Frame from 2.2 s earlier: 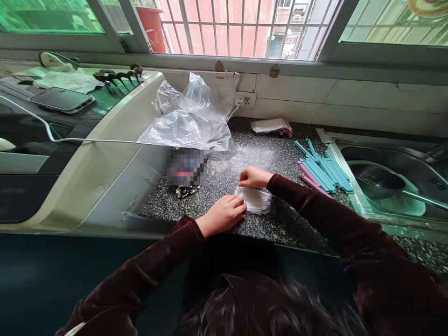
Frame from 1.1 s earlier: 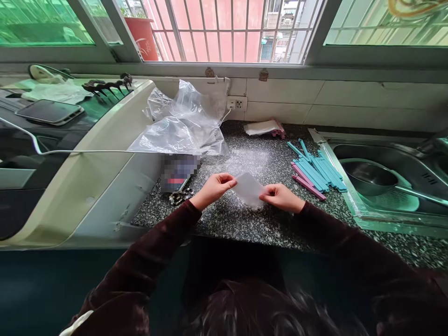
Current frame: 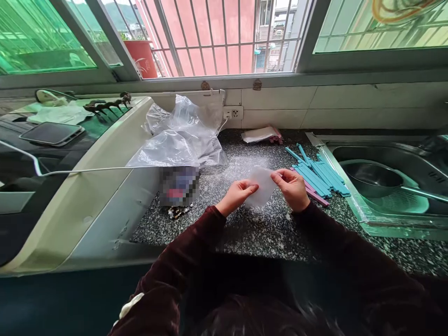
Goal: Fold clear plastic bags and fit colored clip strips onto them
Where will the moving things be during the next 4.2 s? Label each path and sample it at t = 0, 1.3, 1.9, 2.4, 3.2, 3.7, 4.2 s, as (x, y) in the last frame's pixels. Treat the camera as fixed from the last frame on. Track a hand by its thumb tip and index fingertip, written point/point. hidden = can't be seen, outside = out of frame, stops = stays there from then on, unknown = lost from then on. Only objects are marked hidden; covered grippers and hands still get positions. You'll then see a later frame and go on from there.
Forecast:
small clear plastic bag: (260, 188) (261, 203) (250, 196) (244, 188) (241, 188) (241, 191) (238, 191)
pink hinged clip strip: (313, 195) (313, 195) (313, 195) (313, 195) (313, 195) (309, 193) (290, 180)
left hand: (262, 186)/(259, 190) (267, 198)/(264, 198) (254, 182)/(255, 186) (240, 174)/(243, 176) (238, 173)/(237, 175) (241, 174)/(240, 180) (240, 175)/(239, 181)
right hand: (270, 174)/(271, 179) (262, 182)/(266, 187) (258, 185)/(263, 188) (251, 197)/(255, 201) (316, 189)/(317, 192) (316, 199)/(322, 200) (299, 187)/(302, 191)

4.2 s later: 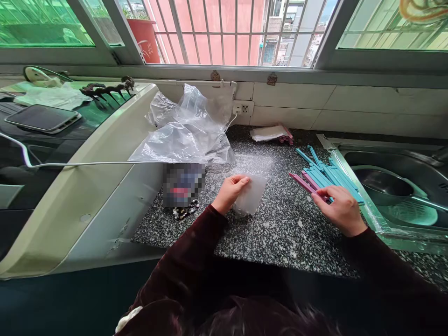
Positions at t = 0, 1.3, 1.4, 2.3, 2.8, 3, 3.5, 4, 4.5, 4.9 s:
small clear plastic bag: (250, 194) (253, 208) (253, 208) (257, 210) (255, 212) (254, 212) (256, 210) (249, 206) stops
pink hinged clip strip: (305, 185) (260, 189) stops
left hand: (253, 178)/(250, 183) (260, 196)/(261, 192) (262, 195)/(261, 194) (263, 191)/(261, 193) (262, 190)/(261, 195) (263, 190)/(259, 196) (265, 198)/(265, 195) (260, 192)/(257, 191) (253, 177)/(253, 192) (256, 180)/(250, 195)
right hand: (313, 193)/(315, 197) (269, 195)/(268, 197) (269, 194)/(269, 198) (270, 193)/(271, 196) (268, 196)/(270, 193) (265, 198)/(267, 194) (269, 194)/(269, 193) stops

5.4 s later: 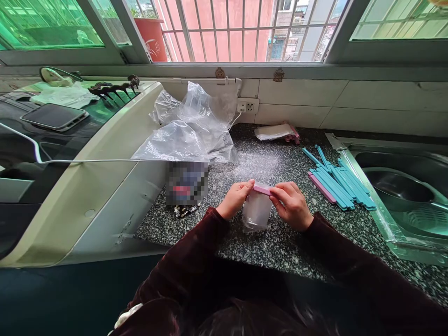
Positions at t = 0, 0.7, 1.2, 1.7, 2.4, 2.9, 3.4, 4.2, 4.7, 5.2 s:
pink hinged clip strip: (262, 189) (262, 189) (262, 188) (261, 188) (261, 188) (261, 187) (263, 187) (267, 186) (270, 186) (273, 187)
left hand: (257, 180)/(248, 196) (255, 180)/(258, 191) (254, 180)/(258, 187) (254, 177)/(257, 187) (255, 177)/(257, 187) (254, 175)/(256, 188) (254, 175)/(256, 188) (255, 176)/(259, 187) (253, 174)/(258, 184) (251, 172)/(254, 183)
right hand: (272, 195)/(267, 191) (273, 194)/(266, 189) (272, 193)/(266, 188) (272, 193)/(265, 189) (271, 192)/(265, 189) (272, 192)/(265, 187) (273, 191)/(268, 186) (277, 190)/(273, 186) (280, 189)/(277, 184) (284, 186)/(283, 183)

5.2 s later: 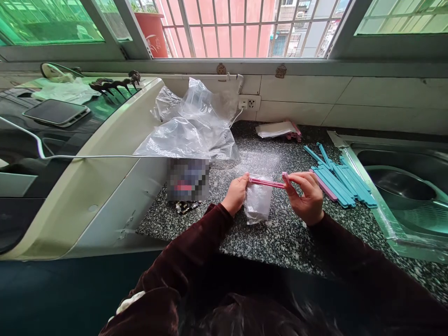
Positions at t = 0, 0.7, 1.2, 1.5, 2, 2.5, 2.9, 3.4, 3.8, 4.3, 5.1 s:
small clear plastic bag: (258, 201) (255, 199) (253, 198) (253, 198) (251, 196) (249, 195) (249, 194) (248, 194) (249, 195) stops
pink hinged clip strip: (274, 184) (280, 182) (283, 181) (283, 182) (282, 181) (281, 178) (280, 178) (279, 180) (281, 180) (283, 186) (284, 185)
left hand: (252, 169)/(255, 180) (249, 167)/(251, 179) (247, 166)/(249, 178) (245, 165)/(249, 177) (243, 164)/(246, 177) (240, 163)/(244, 175) (240, 163)/(242, 176) (240, 163)/(242, 176) (244, 164)/(245, 177) (249, 167)/(248, 180) (251, 170)/(251, 178)
right hand: (285, 183)/(284, 180) (290, 182)/(290, 180) (294, 182)/(294, 180) (295, 183)/(295, 178) (297, 183)/(297, 178) (298, 182)/(298, 176) (298, 181)/(298, 177) (296, 183)/(296, 179) (282, 187)/(285, 181) (279, 188)/(281, 185) (280, 187)/(281, 185)

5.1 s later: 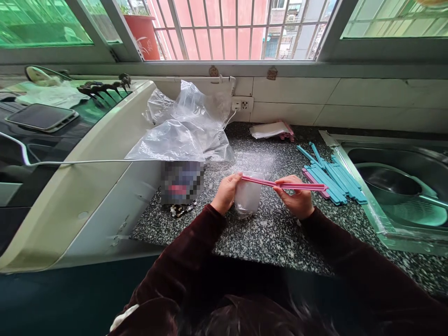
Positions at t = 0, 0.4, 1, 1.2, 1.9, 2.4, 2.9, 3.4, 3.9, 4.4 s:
small clear plastic bag: (247, 196) (252, 193) (257, 199) (258, 200) (255, 198) (253, 196) (250, 199) (247, 197) (250, 198) (251, 201)
pink hinged clip strip: (278, 185) (291, 176) (282, 185) (283, 186) (279, 186) (275, 188) (273, 188) (271, 183) (273, 188) (272, 189)
left hand: (245, 171)/(246, 179) (254, 184)/(251, 183) (258, 190)/(257, 189) (260, 192)/(259, 189) (256, 187)/(256, 184) (255, 185)/(254, 182) (254, 186)/(250, 186) (251, 182)/(247, 183) (254, 185)/(249, 186) (257, 188)/(252, 189)
right hand: (273, 186)/(275, 185) (285, 178)/(287, 177) (276, 186)/(277, 184) (277, 187)/(278, 184) (275, 189)/(275, 188) (272, 190)/(273, 189) (270, 191)/(271, 187) (284, 183)/(283, 178) (281, 186)/(279, 186) (274, 189)/(272, 187)

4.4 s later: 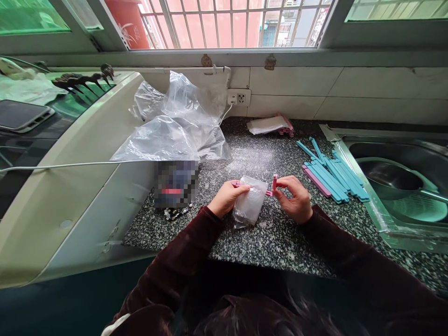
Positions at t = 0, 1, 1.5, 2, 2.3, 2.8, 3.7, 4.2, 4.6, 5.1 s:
small clear plastic bag: (249, 202) (250, 203) (250, 204) (251, 208) (252, 209) (252, 209) (256, 210) (257, 211) (257, 210) (264, 195)
pink hinged clip strip: (272, 189) (265, 186) (262, 186) (256, 188) (256, 188) (255, 188) (261, 190) (262, 191) (264, 192) (269, 181)
left hand: (255, 188)/(250, 189) (256, 186)/(252, 192) (258, 189)/(255, 193) (261, 193)/(261, 191) (260, 192)/(259, 191) (260, 189)/(255, 190) (262, 192)/(254, 191) (261, 191)/(252, 195) (260, 189)/(250, 196) (264, 200)/(253, 206)
right hand: (273, 189)/(271, 187) (267, 191)/(265, 189) (265, 192)/(263, 189) (263, 193)/(259, 190) (262, 194)/(258, 190) (262, 193)/(257, 190) (262, 196)/(264, 196) (262, 195)/(264, 196) (262, 194)/(264, 197) (271, 186)/(273, 189)

